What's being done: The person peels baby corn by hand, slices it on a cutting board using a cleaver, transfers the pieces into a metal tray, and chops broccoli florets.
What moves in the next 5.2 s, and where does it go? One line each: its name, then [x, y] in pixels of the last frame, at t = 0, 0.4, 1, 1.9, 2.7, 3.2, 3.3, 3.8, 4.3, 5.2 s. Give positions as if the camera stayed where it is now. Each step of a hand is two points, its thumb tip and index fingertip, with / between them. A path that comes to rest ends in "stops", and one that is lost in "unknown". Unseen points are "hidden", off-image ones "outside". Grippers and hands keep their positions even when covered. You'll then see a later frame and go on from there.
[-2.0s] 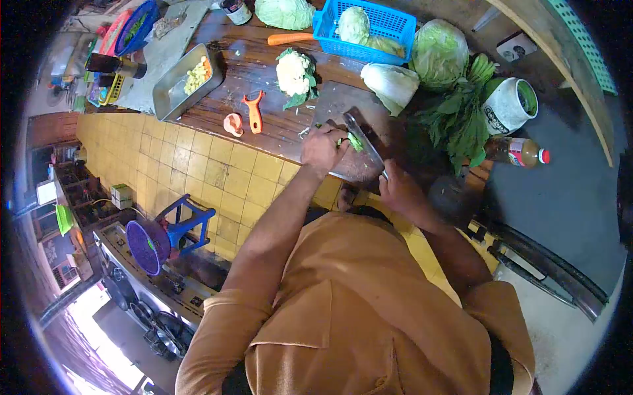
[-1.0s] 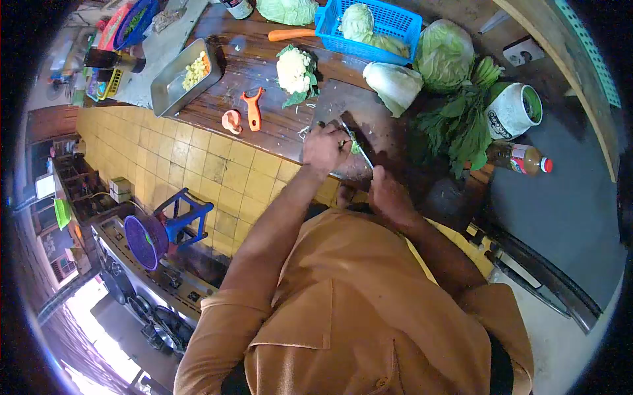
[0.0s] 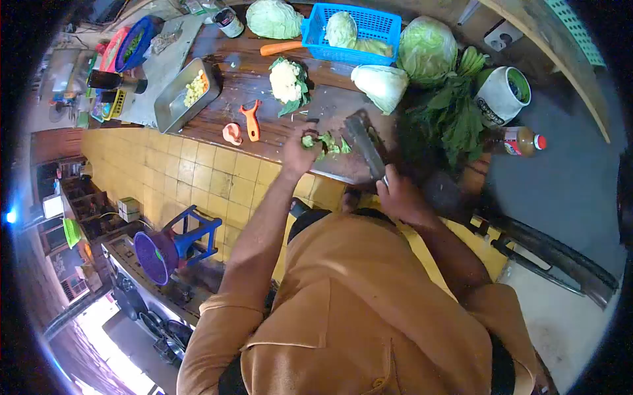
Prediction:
steel cleaver: [366, 148] [361, 149] [355, 146] [344, 145] [355, 154] [396, 140] [388, 132] [360, 121] [348, 134] [336, 141]
broccoli piece: [311, 141] [324, 140] [329, 146] [325, 145] [332, 149] [326, 149] [330, 150] [357, 155] [355, 169] [351, 163]
left hand: [321, 145]/[318, 130] [324, 142]/[319, 132] [325, 152]/[323, 136] [323, 149]/[316, 143] [325, 149]/[323, 137] [324, 148]/[323, 143] [330, 150]/[329, 144] [350, 160]/[358, 153] [350, 160]/[349, 167] [340, 176]/[331, 167]
right hand: [381, 185]/[386, 178] [372, 184]/[379, 177] [369, 183]/[376, 177] [360, 182]/[364, 175] [370, 188]/[377, 181] [401, 164]/[409, 150] [390, 167]/[403, 154] [360, 168]/[375, 150] [361, 171]/[370, 154] [362, 168]/[362, 151]

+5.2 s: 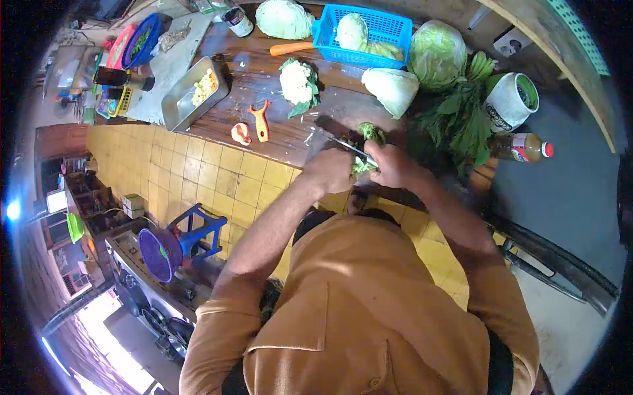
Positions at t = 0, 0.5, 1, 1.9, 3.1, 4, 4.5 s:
steel cleaver: [346, 144] [356, 114] [397, 129] [400, 134] stops
broccoli piece: [361, 167] [324, 142] [324, 145] [278, 154] [338, 154] [368, 155] [350, 156]
left hand: [350, 179]/[341, 170] [321, 146]/[322, 141] [318, 156]/[324, 140] [276, 165]/[276, 141] [326, 162]/[328, 152] [338, 136]/[342, 136] [352, 176]/[357, 156]
right hand: [372, 171]/[372, 155] [366, 153]/[376, 135] [410, 161]/[418, 153] [286, 168]/[290, 155] [338, 161]/[342, 146] [378, 163]/[371, 153] [362, 164]/[364, 154]

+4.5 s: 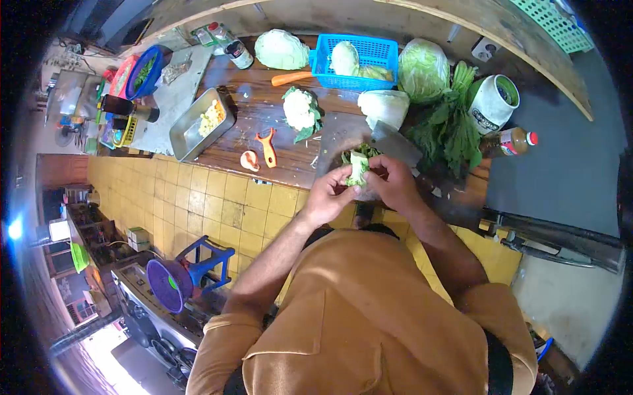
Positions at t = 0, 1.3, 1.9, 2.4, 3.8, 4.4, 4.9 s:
steel cleaver: [398, 146] [343, 179] [333, 164] [407, 155] stops
broccoli piece: [357, 170] [336, 179] [333, 179] [315, 179] [300, 207] [206, 263] [209, 247]
left hand: [360, 187]/[363, 168] [336, 190]/[328, 185] [333, 189]/[327, 185] [309, 177]/[310, 171] [315, 209]/[315, 198] [211, 268]/[201, 254] [211, 259]/[208, 237]
right hand: [368, 176]/[369, 167] [364, 208]/[366, 202] [350, 197]/[352, 190] [419, 186]/[425, 174] [344, 191]/[342, 184] [251, 208]/[253, 213] [214, 253]/[205, 244]

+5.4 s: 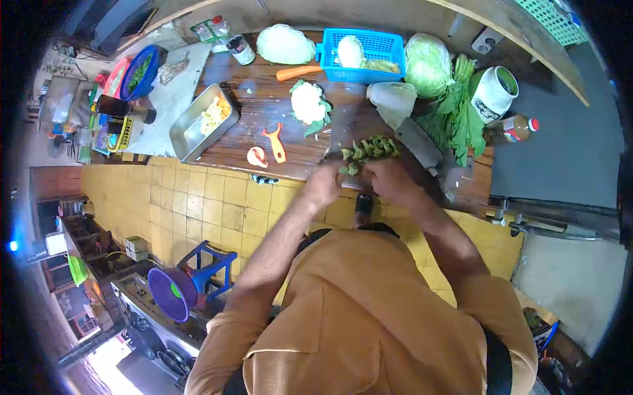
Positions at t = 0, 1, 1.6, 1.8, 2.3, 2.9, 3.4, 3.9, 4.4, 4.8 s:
broccoli piece: [351, 169] [367, 154] [370, 157] [373, 158] [372, 152] [372, 163] hidden hidden hidden hidden
metal tray with cut vegetables: [204, 122] [204, 122] [204, 122] [204, 122] [204, 122] [204, 122] [204, 122] [204, 122] [199, 119] [214, 174]
left hand: [343, 175]/[346, 164] [351, 159]/[351, 152] [367, 161]/[367, 157] [371, 162]/[370, 158] [363, 159]/[360, 157] [366, 163]/[368, 159] [357, 147]/[352, 142] [211, 181]/[227, 180] [207, 130]/[210, 130] [202, 198]/[203, 189]
right hand: [369, 176]/[366, 169] [382, 155]/[382, 153] [384, 155]/[381, 152] [378, 162]/[376, 159] [380, 156]/[384, 151] [374, 166]/[376, 160] [390, 150]/[392, 142] [369, 159]/[379, 134] [375, 175]/[388, 161] [277, 180]/[276, 165]

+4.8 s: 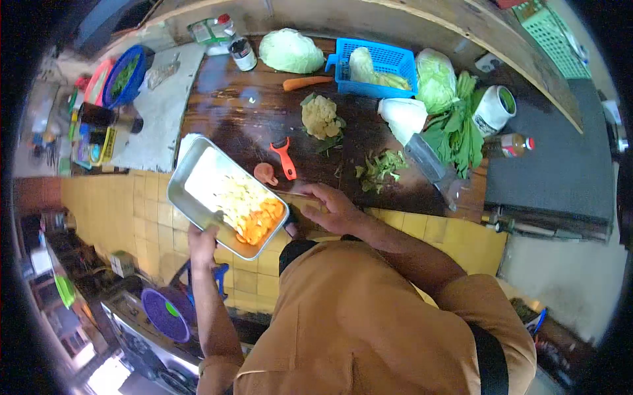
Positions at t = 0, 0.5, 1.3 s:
chopped broccoli florets: [382, 169] [370, 173] hidden
metal tray with cut vegetables: [228, 197] [311, 239] [351, 222]
left hand: [215, 225]/[214, 214] [307, 253]/[300, 245] [362, 228]/[359, 218]
right hand: [307, 206]/[304, 190] [374, 171]/[369, 153] [365, 226]/[359, 222]

